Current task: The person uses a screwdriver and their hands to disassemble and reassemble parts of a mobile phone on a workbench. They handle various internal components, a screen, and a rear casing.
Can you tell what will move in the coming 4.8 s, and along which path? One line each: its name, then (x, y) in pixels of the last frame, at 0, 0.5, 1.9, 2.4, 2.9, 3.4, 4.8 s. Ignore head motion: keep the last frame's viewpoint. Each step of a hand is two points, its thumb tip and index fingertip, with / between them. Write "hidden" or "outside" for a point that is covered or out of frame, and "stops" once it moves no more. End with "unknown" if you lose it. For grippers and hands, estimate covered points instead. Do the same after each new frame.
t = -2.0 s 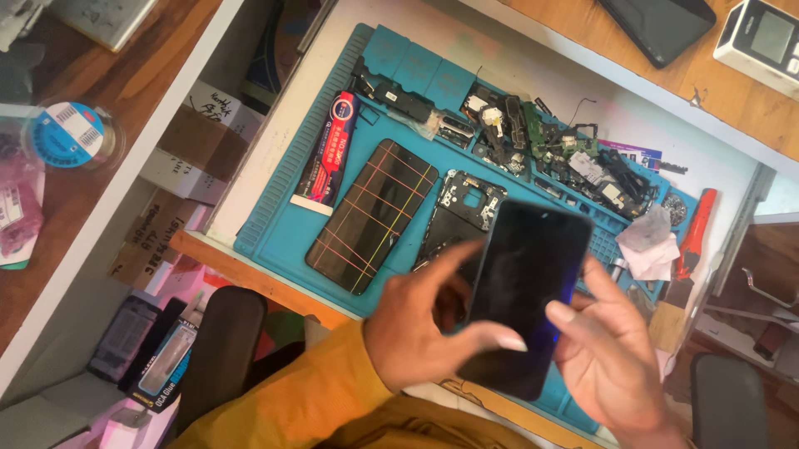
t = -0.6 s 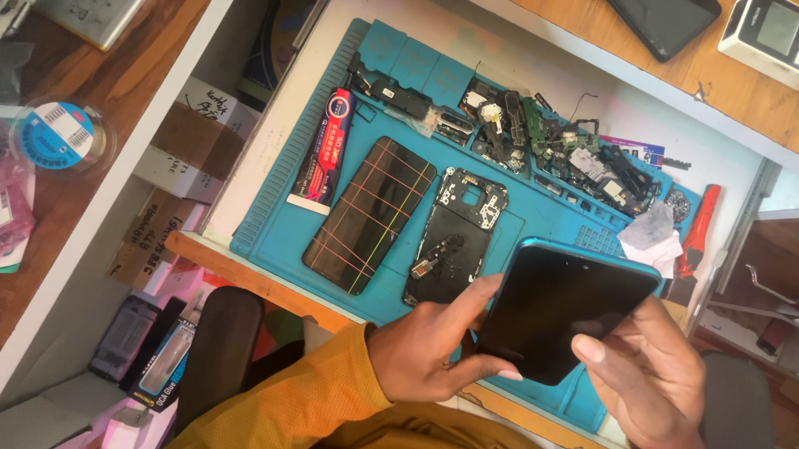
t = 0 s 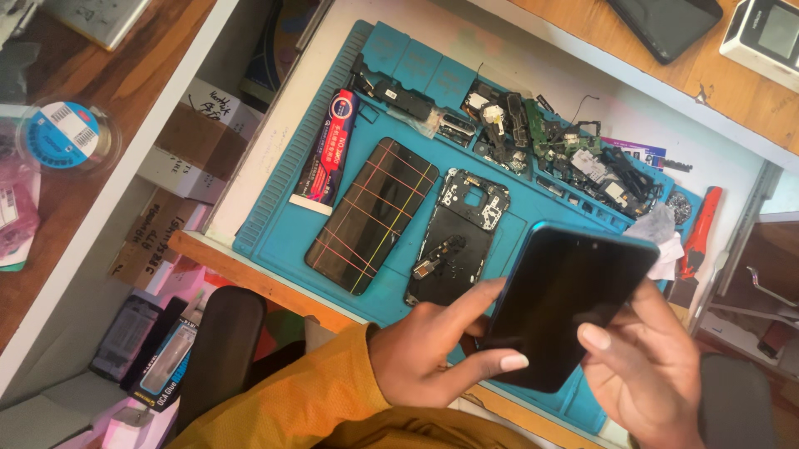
blue-edged smartphone with open back: (564, 306) (556, 307) (488, 336) (501, 344) (499, 344) (494, 337) (493, 341)
left hand: (513, 368)/(518, 280) (511, 366)/(517, 281) (444, 275)/(551, 299) (453, 298)/(532, 328) (476, 323)/(532, 322) (450, 290)/(533, 329) (466, 297)/(529, 356)
right hand: (595, 336)/(592, 257) (597, 321)/(586, 239) (565, 312)/(576, 293) (518, 335)/(529, 317) (520, 336)/(529, 311) (540, 327)/(555, 306) (527, 320)/(543, 301)

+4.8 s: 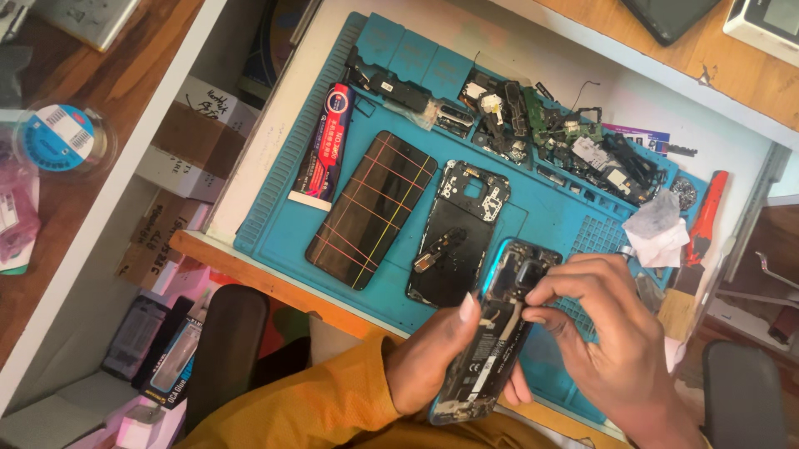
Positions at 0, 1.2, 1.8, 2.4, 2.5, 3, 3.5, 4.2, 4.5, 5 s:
blue-edged smartphone with open back: (494, 332) (495, 332) (501, 317) (522, 302) (522, 304) (518, 312) (518, 312) (516, 313) stops
left hand: (466, 288)/(531, 346) (520, 344)/(535, 306) (499, 322)/(482, 257) (507, 321)/(502, 296) (508, 326)/(501, 303) (498, 333)/(489, 305) (501, 338)/(484, 314) (503, 341)/(477, 339) (501, 331)/(463, 345) (473, 310)/(455, 330)
right hand: (529, 310)/(544, 291) (548, 306)/(540, 299) (534, 318)/(524, 284) (543, 329)/(554, 304) (539, 328)/(554, 312) (531, 335)/(544, 310) (529, 334)/(544, 302) (523, 348)/(535, 318) stops

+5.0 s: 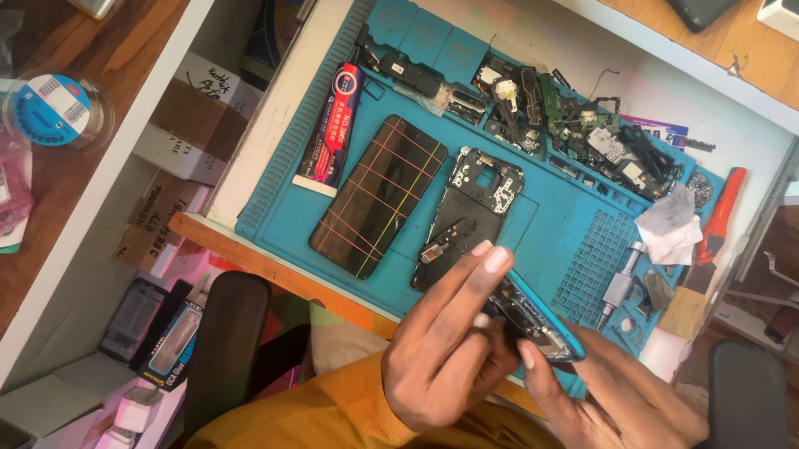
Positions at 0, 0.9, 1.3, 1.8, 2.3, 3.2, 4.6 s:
blue-edged smartphone with open back: (531, 319) (544, 283) (543, 276) (540, 275) (542, 275) (543, 257) (545, 255)
left hand: (486, 309)/(467, 329) (523, 330)/(526, 286) (530, 323)/(542, 277) (547, 309)/(535, 282) (540, 304)/(536, 280) (513, 309)/(509, 297) (651, 388)/(677, 373)
right hand: (532, 343)/(545, 314) (574, 304)/(577, 282) (575, 300)/(579, 269) (580, 304)/(578, 273) (580, 298)/(578, 271) (596, 262)/(575, 238) (605, 251)/(576, 229)

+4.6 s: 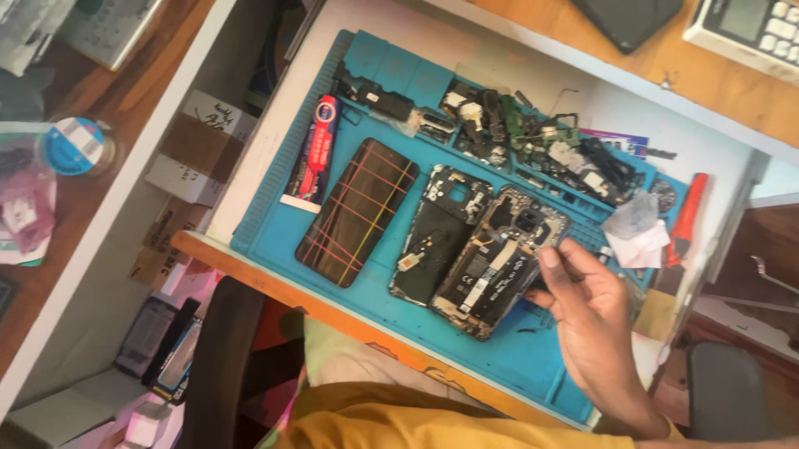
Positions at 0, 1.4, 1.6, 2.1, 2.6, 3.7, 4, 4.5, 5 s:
blue-edged smartphone with open back: (499, 262) (526, 247) (510, 263) (470, 291) (421, 267) (473, 302) (472, 301) (475, 302) (467, 293)
thin metal pry tool: hidden hidden hidden hidden (609, 300) (547, 263) (527, 261) (537, 258) (517, 254)
left hand: (590, 378)/(608, 361) (477, 297)/(487, 302) (471, 286)/(490, 240) (445, 247)/(483, 196) (375, 223)/(410, 181) (491, 285)/(479, 250) (489, 287)/(484, 244) (493, 283)/(486, 243) (471, 257)/(460, 227)
right hand: (549, 255)/(527, 236) (588, 237)/(567, 219) (573, 244)/(552, 223) (537, 267)/(518, 256) (611, 297)/(628, 273) (557, 256)/(556, 235) (538, 260)/(546, 241) (557, 260)/(562, 243) (527, 265)/(536, 244)

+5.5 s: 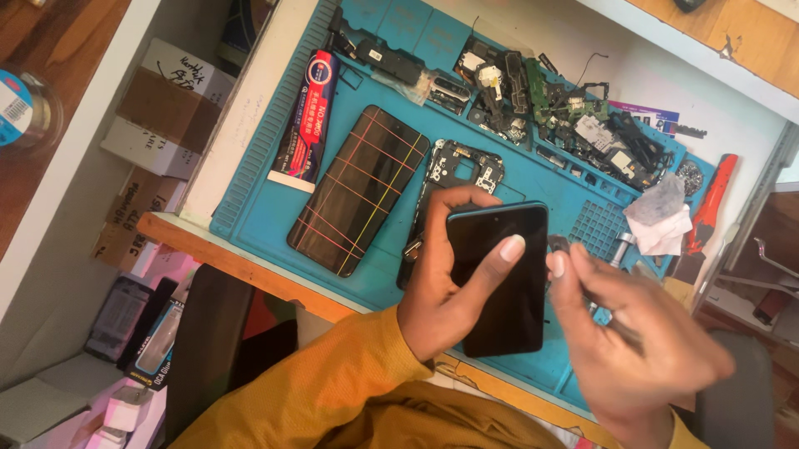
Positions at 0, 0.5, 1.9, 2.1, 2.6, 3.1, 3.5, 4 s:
blue-edged smartphone with open back: (501, 279) (494, 279) (489, 269) (485, 269) (487, 273) (485, 272) (491, 267) (487, 277)
thin metal pry tool: (561, 247) (565, 246) (538, 255) stops
left hand: (512, 249)/(489, 205) (504, 234)/(478, 196) (502, 240)/(472, 204) (500, 236)/(473, 202) (498, 234)/(475, 199) (490, 228)/(469, 195) (501, 231)/(473, 203) (523, 253)/(478, 203)
right hand: (566, 252)/(585, 249) (576, 255)/(592, 236) (543, 267)/(553, 270) (552, 262)/(563, 247) (552, 266)/(577, 236) (546, 263)/(563, 249) (540, 260)/(555, 262) (550, 265)/(560, 260)

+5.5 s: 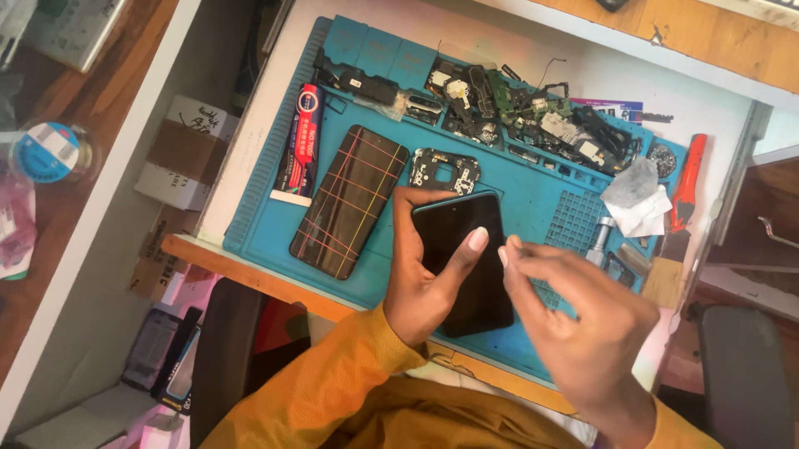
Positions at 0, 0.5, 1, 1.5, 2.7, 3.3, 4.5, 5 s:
blue-edged smartphone with open back: (466, 263) (461, 270) (494, 280) (498, 280) (510, 287) (523, 290) (513, 268) (517, 269)
thin metal pry tool: (508, 246) (506, 247) (545, 231) (543, 229) hidden (570, 254) hidden hidden
left hand: (485, 231)/(450, 201) (469, 233)/(446, 204) (508, 262)/(504, 223) (509, 261)/(505, 225) (549, 308)/(516, 250) (545, 309)/(511, 246) (538, 285)/(511, 215) (541, 288)/(514, 219)
right hand: (512, 261)/(522, 250) (521, 259)/(520, 235) (556, 234)/(560, 212) (559, 236)/(555, 214) (577, 262)/(553, 232) (592, 263)/(586, 235) (569, 267)/(554, 243) (578, 255)/(566, 231)

